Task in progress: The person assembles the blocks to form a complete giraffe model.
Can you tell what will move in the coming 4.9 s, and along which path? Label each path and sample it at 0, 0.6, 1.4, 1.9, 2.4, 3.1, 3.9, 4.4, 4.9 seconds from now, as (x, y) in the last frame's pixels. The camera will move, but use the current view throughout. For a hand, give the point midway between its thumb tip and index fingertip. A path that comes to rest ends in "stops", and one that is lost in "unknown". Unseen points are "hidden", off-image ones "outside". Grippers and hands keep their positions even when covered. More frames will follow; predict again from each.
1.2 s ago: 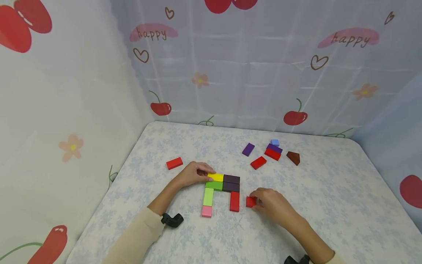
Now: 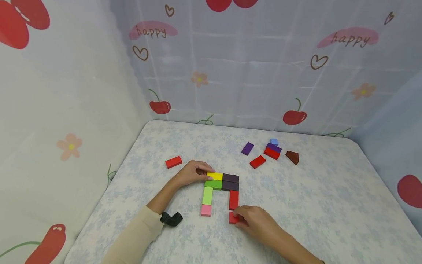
right hand: (236, 222) (235, 219) (232, 219) (232, 218) (233, 218) (234, 218) (258, 169) stops

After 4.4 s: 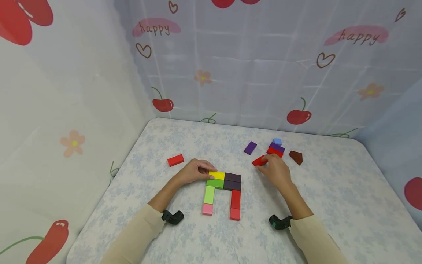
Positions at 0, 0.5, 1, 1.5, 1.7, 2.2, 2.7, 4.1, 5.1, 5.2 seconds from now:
red rectangular block: (259, 161) (258, 163) (254, 171) (249, 176) stops
purple rectangular block: (251, 148) (251, 148) (251, 148) (251, 148) (251, 148) (251, 148) (251, 148) (251, 148) (254, 155) (255, 159)
right hand: (261, 165) (260, 168) (257, 175) (252, 181) (252, 182) (250, 183) (250, 183) (258, 150) (257, 158) (258, 161)

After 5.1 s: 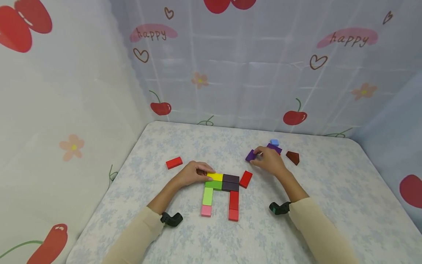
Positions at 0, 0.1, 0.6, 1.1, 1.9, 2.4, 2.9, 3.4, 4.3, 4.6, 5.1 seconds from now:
purple rectangular block: (251, 155) (252, 159) (253, 164) stops
red rectangular block: (272, 153) (272, 153) (272, 153) (272, 153) (272, 153) (272, 153) (272, 153) (272, 153) (267, 156) (266, 155) (259, 154)
right hand: (254, 159) (256, 161) (257, 165) (255, 165) (253, 167) (253, 167) (255, 164) (275, 157) (272, 157) (269, 156) (263, 153)

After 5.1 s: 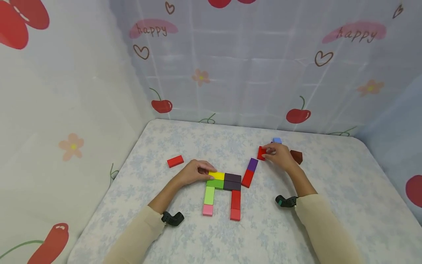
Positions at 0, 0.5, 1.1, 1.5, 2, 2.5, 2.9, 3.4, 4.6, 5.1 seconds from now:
purple rectangular block: (277, 145) (277, 145) (277, 145) (277, 145) (277, 145) (277, 145) (277, 145) (274, 149) (263, 139) (259, 142)
right hand: (265, 152) (262, 150) (262, 149) (260, 150) (260, 150) (258, 150) (272, 142) (277, 151) (264, 141) (261, 140)

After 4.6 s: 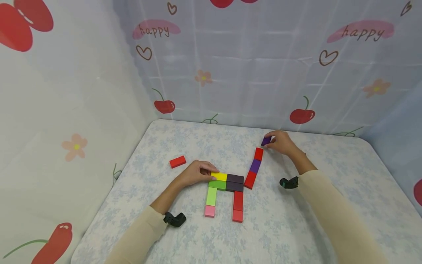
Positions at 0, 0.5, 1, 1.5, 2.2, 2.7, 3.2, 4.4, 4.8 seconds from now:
small light blue block: hidden hidden hidden hidden (280, 142) (274, 141) (268, 137) (261, 135) (261, 135)
right hand: (267, 142) (264, 141) (262, 143) (268, 137) (283, 143) (277, 141) (272, 138) (265, 134) (266, 135)

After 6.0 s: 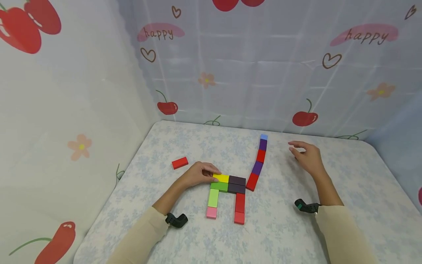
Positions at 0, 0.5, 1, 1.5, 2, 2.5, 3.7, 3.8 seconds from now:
brown trapezoid block: (302, 159) (302, 159) (301, 158) (298, 157) (299, 158) (291, 150) (276, 139) (275, 139)
right hand: (292, 145) (301, 150) (300, 154) (297, 156) (301, 158) (292, 149) (279, 138) (279, 138)

